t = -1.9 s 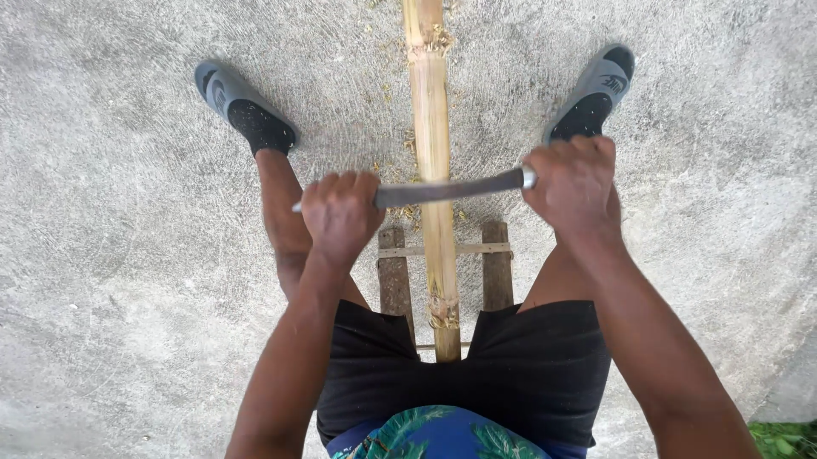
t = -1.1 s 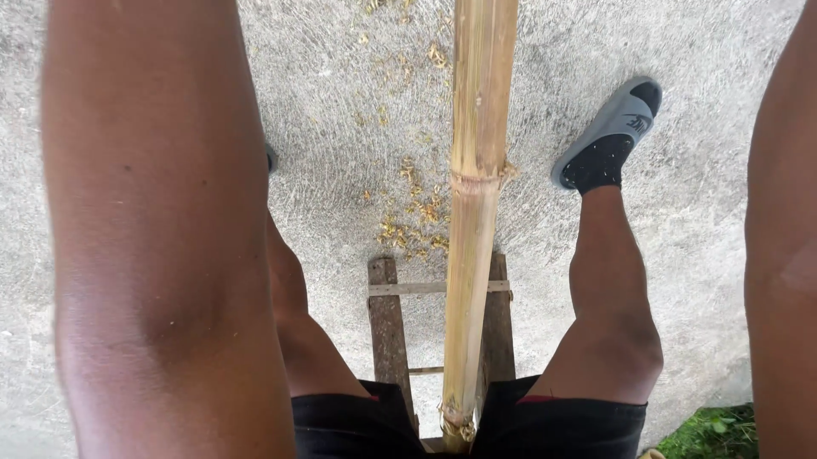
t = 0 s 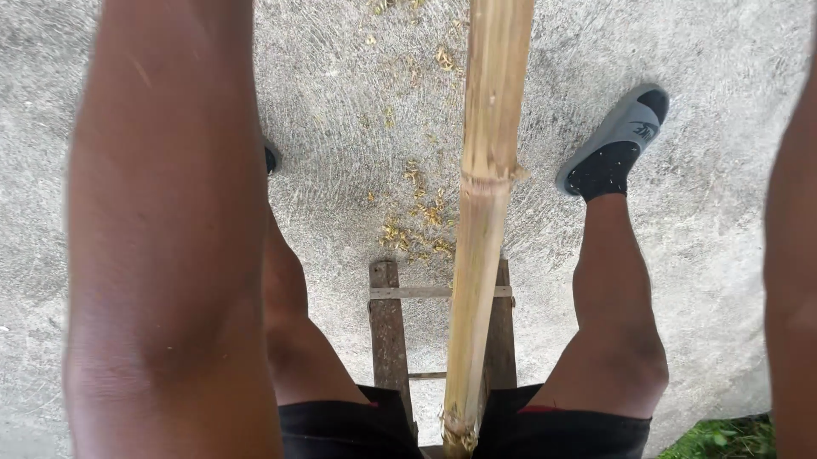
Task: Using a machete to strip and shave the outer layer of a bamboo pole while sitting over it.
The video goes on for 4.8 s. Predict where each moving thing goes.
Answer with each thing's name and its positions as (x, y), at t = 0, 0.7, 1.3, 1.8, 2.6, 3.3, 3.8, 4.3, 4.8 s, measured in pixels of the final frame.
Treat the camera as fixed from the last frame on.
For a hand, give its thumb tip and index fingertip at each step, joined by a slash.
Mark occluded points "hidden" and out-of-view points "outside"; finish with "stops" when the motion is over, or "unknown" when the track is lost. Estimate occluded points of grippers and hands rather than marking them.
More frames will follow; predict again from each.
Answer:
machete: (498, 234) (480, 378) (472, 396) (465, 411) (481, 248) (467, 423) (483, 259) (476, 383) (502, 318)
left hand: outside/(349, 4) (381, 354)/(373, 369) unknown

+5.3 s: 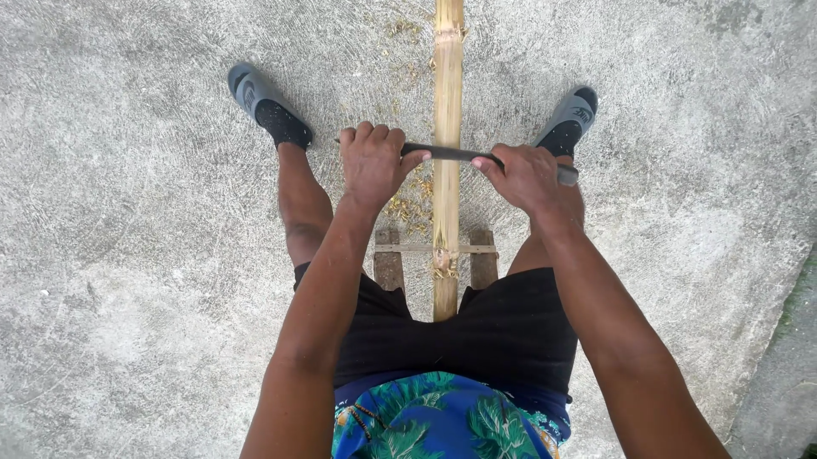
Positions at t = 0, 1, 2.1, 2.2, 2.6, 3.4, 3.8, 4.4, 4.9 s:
machete: (457, 154) (466, 192) (469, 222) (465, 204) (462, 203) (464, 217) (463, 218) (467, 220) (466, 228)
left hand: (430, 162)/(397, 156) (435, 202)/(406, 198) (435, 222)/(408, 217) (437, 212)/(409, 203) (435, 214)/(405, 206) (439, 218)/(410, 208) (439, 222)/(409, 212) (417, 226)/(405, 222) (417, 223)/(401, 222)
right hand: (473, 165)/(498, 177) (475, 204)/(501, 214) (477, 226)/(503, 234) (476, 217)/(501, 225) (474, 214)/(496, 221) (477, 222)/(493, 233) (479, 225)/(495, 236) (489, 229)/(497, 222) (480, 232)/(490, 235)

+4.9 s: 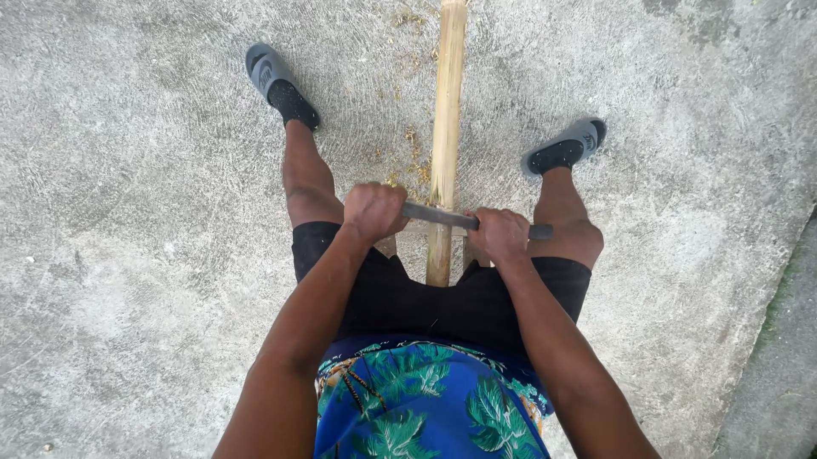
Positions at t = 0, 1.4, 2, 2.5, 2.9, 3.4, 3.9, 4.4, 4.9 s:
machete: (453, 219) (450, 238) (460, 243) (464, 237) (462, 241) (495, 174) (459, 139) (454, 197) (449, 200)
bamboo pole: (446, 125) (446, 125) (446, 125) (446, 125) (446, 125) (451, 152) (441, 157) (440, 154) (430, 146)
left hand: (406, 211)/(391, 210) (404, 234)/(393, 231) (406, 235)/(394, 232) (414, 225)/(400, 225) (411, 232)/(402, 211) (466, 236)/(464, 231) (460, 242)/(433, 234) (456, 248)/(432, 235) (422, 208)/(401, 180)
right hand: (467, 224)/(476, 228) (473, 246)/(474, 241) (479, 253)/(478, 246) (484, 236)/(493, 237) (469, 249)/(485, 247) (509, 203)/(517, 209) (471, 159)/(477, 170) (455, 205)/(470, 204) (450, 212)/(466, 205)

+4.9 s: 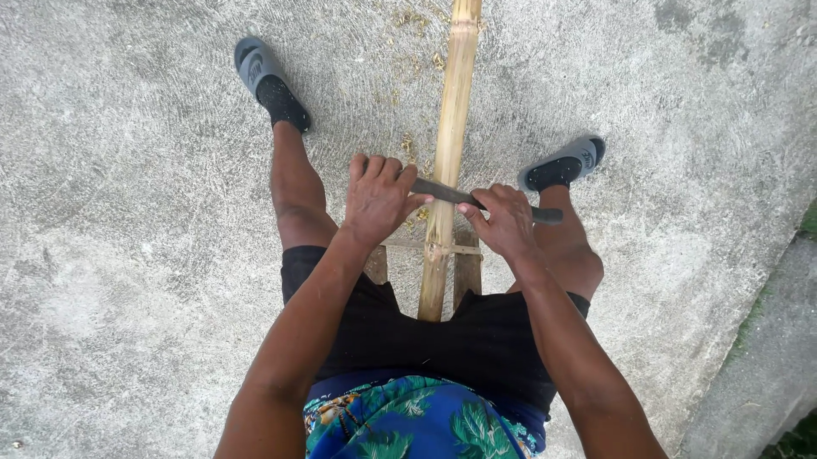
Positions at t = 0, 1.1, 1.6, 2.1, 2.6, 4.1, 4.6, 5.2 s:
machete: (460, 196) (461, 203) (462, 178) (469, 171) (467, 197) (467, 146) (468, 139) (468, 138)
left hand: (431, 203)/(411, 173) (432, 205)/(411, 176) (433, 187)/(412, 158) (439, 179)/(417, 151) (439, 206)/(418, 177) (451, 139)/(415, 140) (456, 133)/(418, 132) (452, 129)/(418, 129)
right hand: (459, 209)/(474, 201) (460, 211)/(476, 202) (461, 192)/(478, 188) (466, 185)/(483, 181) (465, 212)/(481, 204) (472, 146)/(484, 158) (473, 142)/(485, 151) (473, 137)/(486, 146)

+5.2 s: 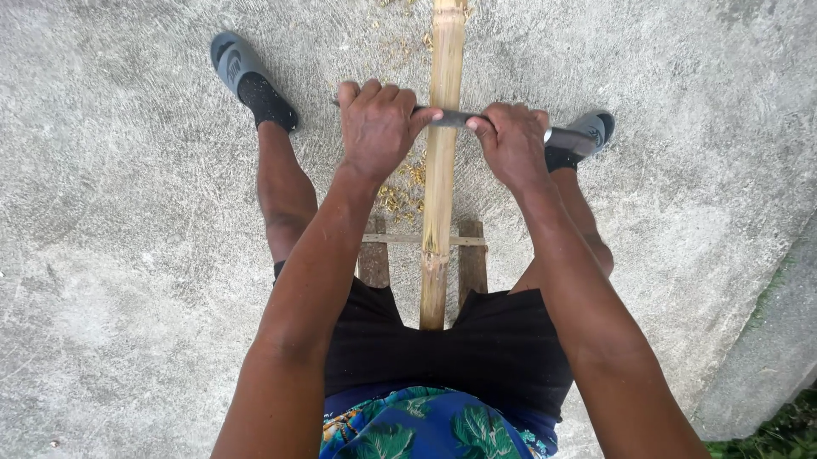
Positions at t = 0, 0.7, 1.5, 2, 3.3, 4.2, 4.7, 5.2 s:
machete: (462, 120) (461, 229) (471, 209) (469, 214) (459, 200) (458, 245) (461, 225) (464, 241)
left hand: (442, 112)/(406, 113) (438, 232)/(404, 236) (447, 209)/(416, 208) (451, 215)/(422, 210) (416, 211)/(388, 206) (416, 248)/(392, 239) (420, 232)/(393, 224) (424, 250)/(398, 224)
right hand: (467, 118)/(483, 125) (462, 231)/(477, 232) (470, 212)/(486, 214) (474, 215)/(488, 218) (464, 208)/(489, 214) (464, 246)/(484, 250) (469, 231)/(494, 238) (474, 241)/(497, 246)

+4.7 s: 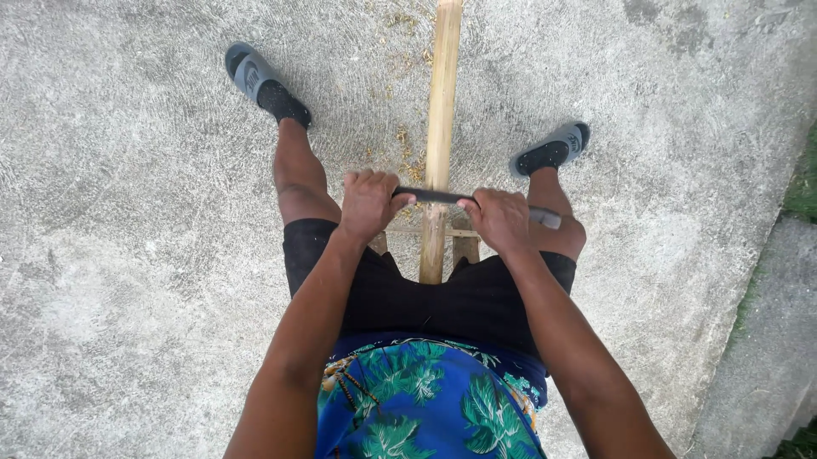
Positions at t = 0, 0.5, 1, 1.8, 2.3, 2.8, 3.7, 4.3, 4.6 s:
machete: (452, 198) (455, 209) (488, 187) (539, 234) (550, 203) (550, 202) (548, 211) stops
bamboo pole: (440, 122) (440, 122) (438, 150) (428, 129) stops
left hand: (416, 201)/(392, 196) (420, 214)/(397, 188) (450, 237)/(434, 227) (530, 232)/(507, 204) (523, 209)/(494, 202) (522, 210)/(493, 206) (520, 216)/(491, 213) stops
right hand: (459, 203)/(481, 213) (464, 212)/(484, 220) (500, 208)/(513, 226) (539, 233)/(546, 235) (529, 206)/(562, 209) (528, 206)/(560, 211) (526, 212)/(556, 215) (527, 212)/(551, 214) (526, 217)/(551, 222)

